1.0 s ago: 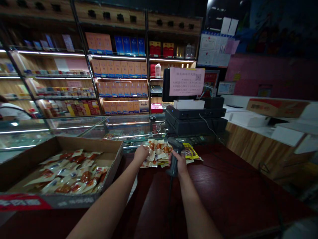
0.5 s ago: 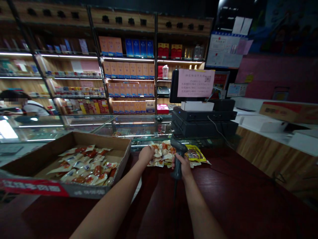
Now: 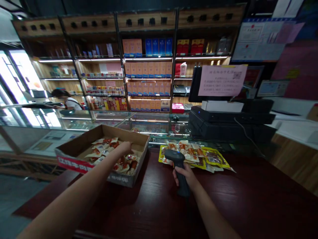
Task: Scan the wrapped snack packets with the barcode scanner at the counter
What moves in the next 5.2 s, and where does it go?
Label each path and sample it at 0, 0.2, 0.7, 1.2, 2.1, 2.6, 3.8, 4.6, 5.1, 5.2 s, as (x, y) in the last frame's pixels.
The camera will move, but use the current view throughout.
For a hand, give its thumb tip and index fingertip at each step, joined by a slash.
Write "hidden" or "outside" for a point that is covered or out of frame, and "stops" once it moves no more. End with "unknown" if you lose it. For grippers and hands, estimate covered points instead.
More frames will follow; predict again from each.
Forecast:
black barcode scanner: (179, 167) (174, 171) (174, 171) (175, 170) (176, 168) (177, 167) (210, 160) (193, 164) (167, 164) (167, 164)
white and orange snack packet: hidden hidden (131, 166) (135, 138) (157, 159) (157, 159) (179, 146) (170, 151) hidden hidden
left hand: (132, 153)/(130, 152) (131, 166)/(131, 160) (141, 159)/(137, 156) (135, 133)/(137, 133) (159, 158)/(156, 154) (159, 158)/(158, 154) (179, 146)/(175, 146) (136, 145)/(132, 146) unknown
right hand: (175, 166)/(172, 165) (170, 171)/(168, 169) (170, 171)/(168, 169) (171, 170)/(168, 168) (171, 168)/(169, 167) (172, 167)/(171, 167) (208, 156)/(203, 155) (190, 161)/(188, 164) (162, 162)/(160, 160) (163, 163)/(161, 161)

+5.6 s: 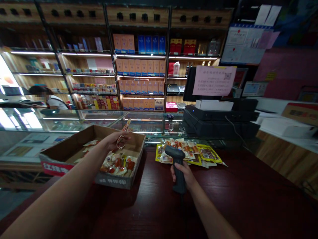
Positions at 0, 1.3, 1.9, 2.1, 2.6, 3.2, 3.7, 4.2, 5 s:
black barcode scanner: (178, 165) (172, 175) (178, 169) (193, 164) (232, 169) (216, 169) (176, 165) (176, 170) (178, 168)
white and orange snack packet: hidden (151, 151) (153, 153) (167, 149) (186, 144) (178, 146) stops
right hand: (174, 162)/(171, 162) (168, 177)/(168, 176) (173, 169)/(171, 168) (188, 161)/(185, 161) (228, 165)/(222, 165) (211, 165)/(206, 164) (172, 163)/(170, 163) (173, 168)/(170, 166) (176, 167)/(171, 166)

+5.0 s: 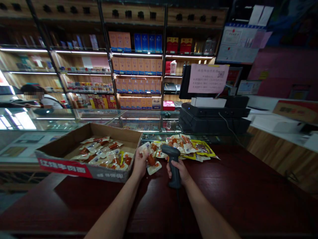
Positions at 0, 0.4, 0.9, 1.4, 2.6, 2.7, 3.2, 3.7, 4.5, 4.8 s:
black barcode scanner: (173, 161) (169, 165) (169, 164) (187, 153) (166, 168) (166, 169) (168, 167) (169, 165) (168, 166) (180, 155)
white and orange snack packet: (150, 159) (149, 162) (150, 162) (159, 144) (159, 147) (159, 147) (159, 147) hidden hidden hidden
long sausage snack packet: hidden hidden hidden hidden hidden (111, 152) (129, 131) (150, 157) (148, 158) (151, 147)
left hand: (149, 151)/(145, 146) (149, 155)/(146, 151) (150, 156)/(147, 149) (159, 141)/(157, 140) unknown
right hand: (171, 160)/(167, 159) (165, 165)/(163, 164) (166, 163)/(164, 163) (186, 150)/(182, 150) (163, 167)/(158, 167) (163, 167)/(158, 167) (165, 165)/(160, 164) (166, 165)/(162, 164) (164, 166)/(162, 164) (176, 154)/(175, 156)

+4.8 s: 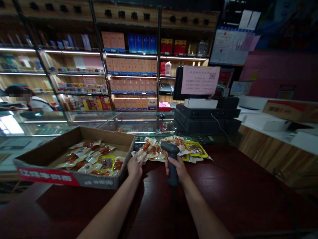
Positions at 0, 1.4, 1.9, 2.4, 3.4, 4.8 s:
black barcode scanner: (172, 159) (162, 160) (160, 168) (162, 166) (157, 171) (186, 163)
yellow snack packet: (106, 163) (106, 163) (104, 166) (108, 138) (140, 153) hidden
left hand: (137, 155)/(138, 153) (122, 151)/(120, 146) (113, 151)/(109, 150) (104, 138)/(99, 138) (135, 163)/(134, 167) unknown
right hand: (168, 157)/(167, 159) (157, 160)/(157, 161) (156, 167)/(154, 166) (158, 165)/(155, 164) (152, 173)/(151, 171) (183, 162)/(179, 160)

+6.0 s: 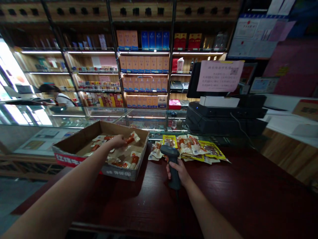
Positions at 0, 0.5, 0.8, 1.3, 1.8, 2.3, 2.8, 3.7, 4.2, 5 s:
black barcode scanner: (173, 162) (175, 162) (173, 163) (175, 164) (189, 154) (220, 156) (213, 158) (173, 162) stops
white and orange snack packet: (131, 139) (147, 145) (147, 147) (154, 144) (161, 142) (183, 140) stops
white and orange snack packet: (135, 159) (135, 159) (135, 159) (135, 159) (135, 159) (135, 159) (135, 159) (135, 159) (135, 157) (142, 136)
left hand: (128, 143)/(125, 140) (157, 147)/(154, 147) (155, 149)/(153, 149) unknown
right hand: (169, 162)/(166, 160) (171, 162)/(168, 159) (168, 164)/(167, 162) (171, 163)/(170, 163) (186, 153)/(183, 153) (217, 154)/(213, 154) (210, 155)/(206, 156) (169, 160)/(167, 160) stops

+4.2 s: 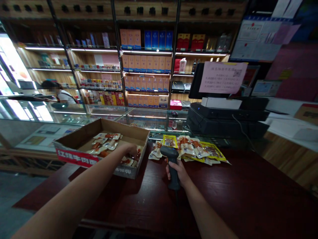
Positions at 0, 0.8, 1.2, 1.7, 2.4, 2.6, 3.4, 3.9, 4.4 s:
black barcode scanner: (172, 164) (174, 162) (177, 161) (178, 164) (197, 156) (216, 159) (202, 157) (172, 150) (174, 152)
white and orange snack packet: (136, 155) (144, 135) (152, 146) (151, 145) (160, 140) (164, 140) (175, 138) stops
white and orange snack packet: hidden hidden hidden hidden hidden hidden hidden (115, 137) (134, 145)
left hand: (140, 153)/(137, 151) (142, 132)/(141, 133) (151, 147)/(151, 148) (150, 148)/(149, 149) (160, 141)/(157, 140) unknown
right hand: (169, 161)/(166, 161) (171, 161)/(167, 159) (174, 161)/(171, 159) (174, 164)/(173, 164) (193, 151)/(190, 153) (212, 154)/(208, 156) (199, 155)/(195, 154) (168, 154)/(169, 151) (169, 156)/(170, 153)

